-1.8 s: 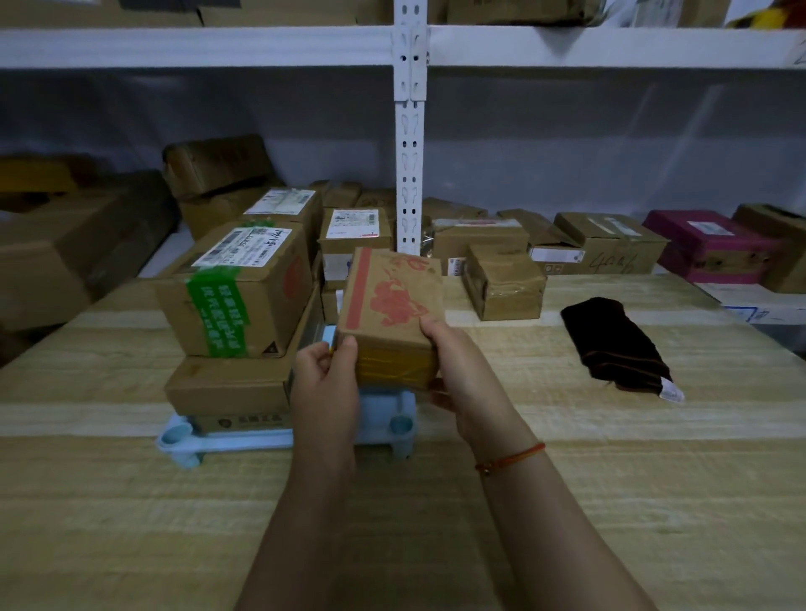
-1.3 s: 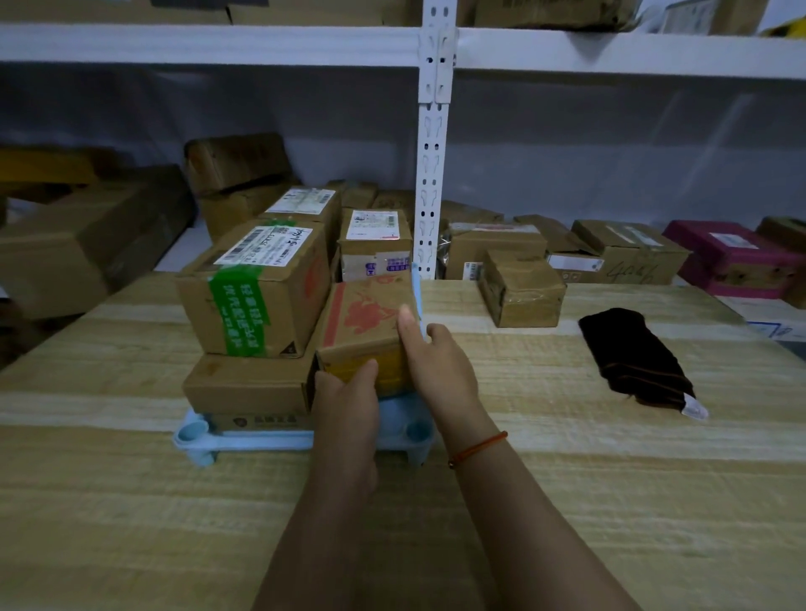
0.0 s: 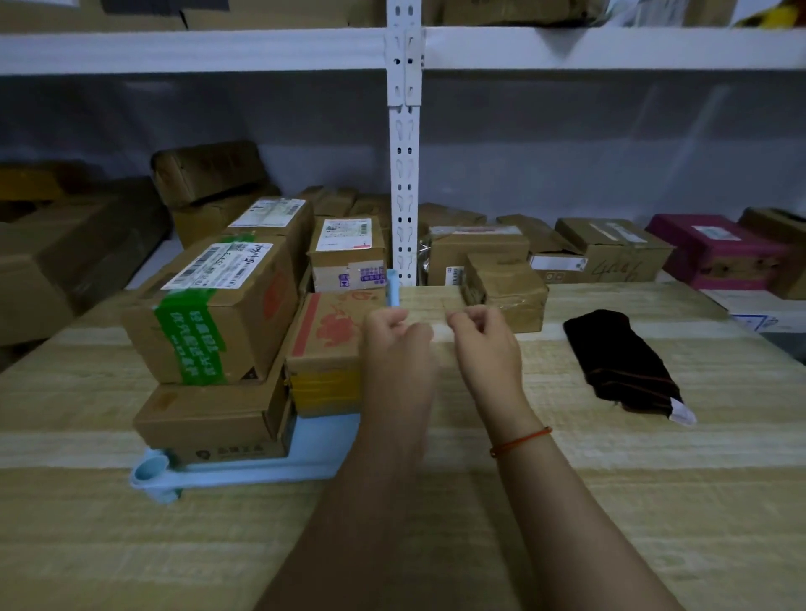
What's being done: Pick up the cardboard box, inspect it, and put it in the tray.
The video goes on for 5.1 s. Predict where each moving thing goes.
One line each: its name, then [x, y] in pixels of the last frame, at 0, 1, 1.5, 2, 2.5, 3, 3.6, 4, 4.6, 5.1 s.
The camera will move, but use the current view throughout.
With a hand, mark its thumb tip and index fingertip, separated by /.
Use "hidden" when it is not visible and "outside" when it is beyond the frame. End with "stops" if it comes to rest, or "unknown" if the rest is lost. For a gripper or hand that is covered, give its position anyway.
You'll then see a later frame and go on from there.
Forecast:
worn brown cardboard box with shipping label: [506, 291] [507, 292] [514, 314] [499, 336] [472, 328] [488, 321] [510, 339] [486, 360] [491, 356] [483, 345]
left hand: [424, 327]/[413, 305] [489, 297]/[491, 296] [493, 306]/[479, 309] [457, 359]/[450, 353] [471, 369]/[403, 330] [503, 375]/[443, 303] [451, 364]/[477, 334] [429, 367]/[431, 341] [434, 372]/[431, 348] [428, 384]/[430, 354]
right hand: [451, 309]/[458, 313] [524, 289]/[525, 299] [552, 301]/[571, 315] [543, 366]/[546, 345] [519, 376]/[559, 348] [488, 363]/[500, 332] [460, 385]/[533, 345] [509, 384]/[497, 372] [524, 388]/[503, 375] [518, 423]/[505, 341]

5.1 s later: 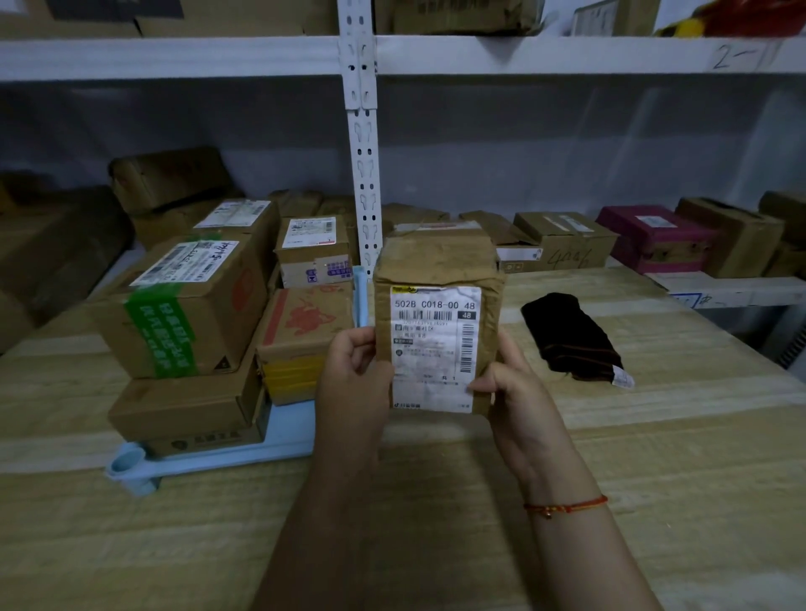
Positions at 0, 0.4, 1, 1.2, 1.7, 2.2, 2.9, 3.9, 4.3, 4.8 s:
worn brown cardboard box with shipping label: [437, 321] [443, 315] [464, 318] [474, 324] [467, 318] [451, 330] [447, 327] [424, 330] [423, 327] [397, 283]
left hand: [390, 360]/[391, 333] [395, 376]/[392, 345] [408, 359]/[407, 325] [415, 343]/[421, 314] [398, 333]/[420, 310] [383, 333]/[393, 296] [413, 327]/[432, 315] [400, 330]/[377, 304] [407, 334]/[370, 292] [365, 312]/[344, 293]
right hand: [470, 388]/[459, 319] [463, 394]/[472, 307] [471, 379]/[472, 323] [491, 362]/[475, 322] [501, 334]/[470, 336] [501, 330]/[449, 346] [480, 335]/[422, 353] [478, 336]/[442, 339] [483, 328]/[460, 332] [437, 275]/[421, 286]

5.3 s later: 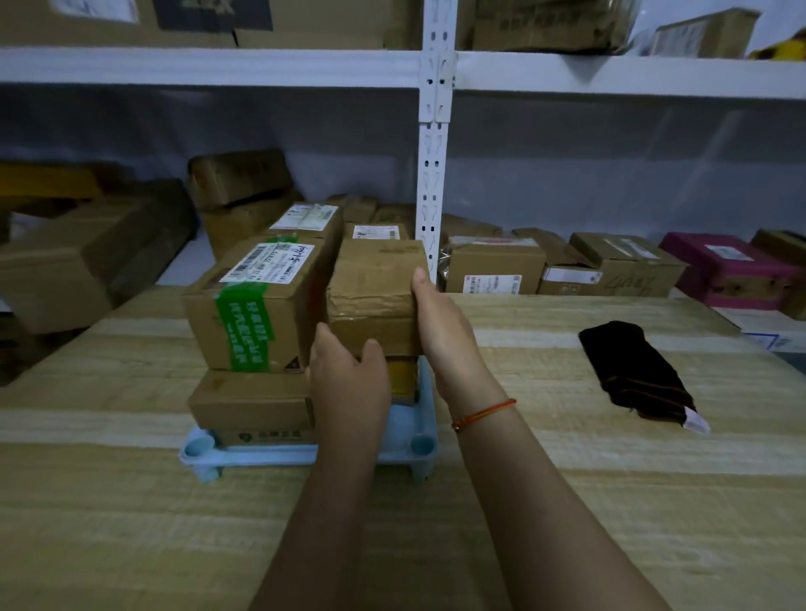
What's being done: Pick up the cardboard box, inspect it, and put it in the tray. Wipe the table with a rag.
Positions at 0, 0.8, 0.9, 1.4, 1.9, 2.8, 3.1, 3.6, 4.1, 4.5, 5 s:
dark brown rag: [635, 370] [635, 370] [635, 370] [635, 370] [635, 370] [627, 364] [628, 349] [534, 308] [451, 316] [485, 376] [500, 435]
left hand: [370, 333]/[329, 311] [377, 339]/[333, 309] [380, 339]/[334, 310] [443, 329]/[431, 298] [562, 360]/[555, 331] [552, 354]/[542, 329] [527, 345]/[519, 325] [493, 335]/[476, 319] [478, 341]/[458, 317] [471, 341]/[461, 314] [463, 366]/[465, 326]
right hand: [416, 257]/[400, 289] [402, 262]/[386, 290] [404, 269]/[393, 291] [481, 292]/[465, 313] [562, 324]/[555, 342] [590, 354]/[614, 333] [613, 345]/[622, 331] [518, 303]/[523, 293] [437, 324]/[429, 297] [461, 357]/[444, 354] [483, 421]/[454, 403]

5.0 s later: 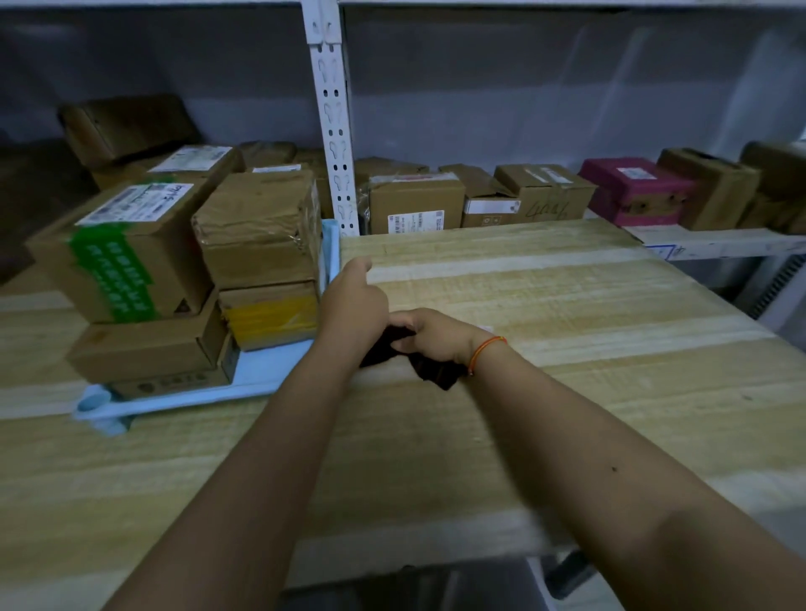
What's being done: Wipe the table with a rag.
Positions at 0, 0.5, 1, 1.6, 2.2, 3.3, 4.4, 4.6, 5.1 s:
dark brown rag: [413, 355] [429, 416] [381, 449] [524, 397] [555, 352] [457, 269] [436, 293] [449, 300] [499, 376]
left hand: [359, 289]/[363, 253] [353, 315]/[357, 274] [348, 315]/[347, 272] [402, 327]/[400, 290] [480, 313]/[481, 310] [421, 210]/[434, 199] [397, 210]/[412, 228] [411, 241]/[410, 247] [442, 335]/[415, 322]
right hand: [397, 345]/[369, 333] [421, 400]/[387, 385] [351, 401]/[365, 386] [512, 380]/[516, 356] [559, 317]/[548, 297] [524, 247]/[513, 222] [426, 325]/[414, 307] [460, 330]/[458, 337] [508, 355]/[521, 315]

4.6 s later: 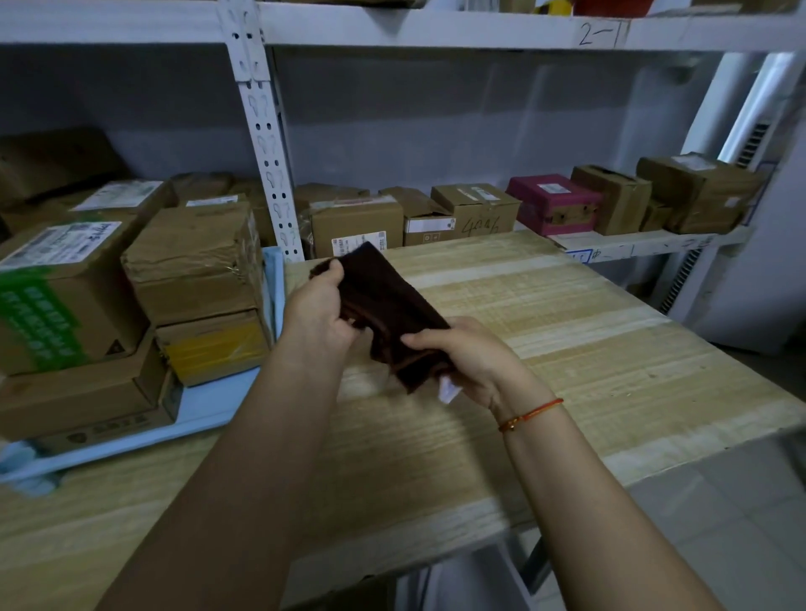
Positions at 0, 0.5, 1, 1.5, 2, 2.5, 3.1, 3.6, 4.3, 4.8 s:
dark brown rag: [388, 315] [443, 381] [412, 420] [491, 365] [512, 324] [378, 343] [436, 253] [408, 256] [352, 320] [373, 408]
left hand: [349, 263]/[350, 268] [389, 349]/[362, 339] [383, 306]/[372, 295] [389, 302]/[382, 294] [386, 285]/[378, 277] [332, 263]/[330, 251] [348, 256]/[346, 243] [339, 259]/[336, 247] [302, 268]/[311, 253] [308, 310]/[321, 290]
right hand: [402, 341]/[401, 349] [449, 361]/[459, 323] [342, 438]/[338, 391] [471, 363]/[472, 338] [490, 320]/[500, 310] [317, 326]/[323, 311] [443, 259]/[443, 243] [400, 256]/[408, 248] [326, 331]/[306, 317] [377, 418]/[343, 402]

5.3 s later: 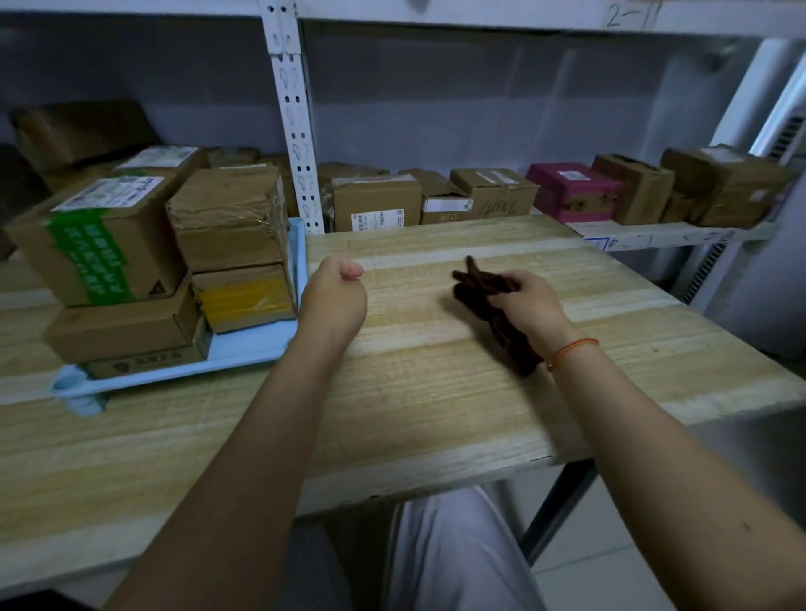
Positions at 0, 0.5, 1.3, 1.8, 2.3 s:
dark brown rag: [496, 315] [461, 349] [392, 325] [273, 284] [268, 320]
left hand: [347, 284]/[365, 268] [359, 295]/[373, 280] [367, 283]/[352, 274] [225, 263]/[178, 247] [218, 312]/[200, 293]
right hand: [493, 295]/[490, 280] [444, 351]/[455, 332] [397, 276]/[359, 307] [310, 276]/[326, 279] [271, 305]/[305, 287]

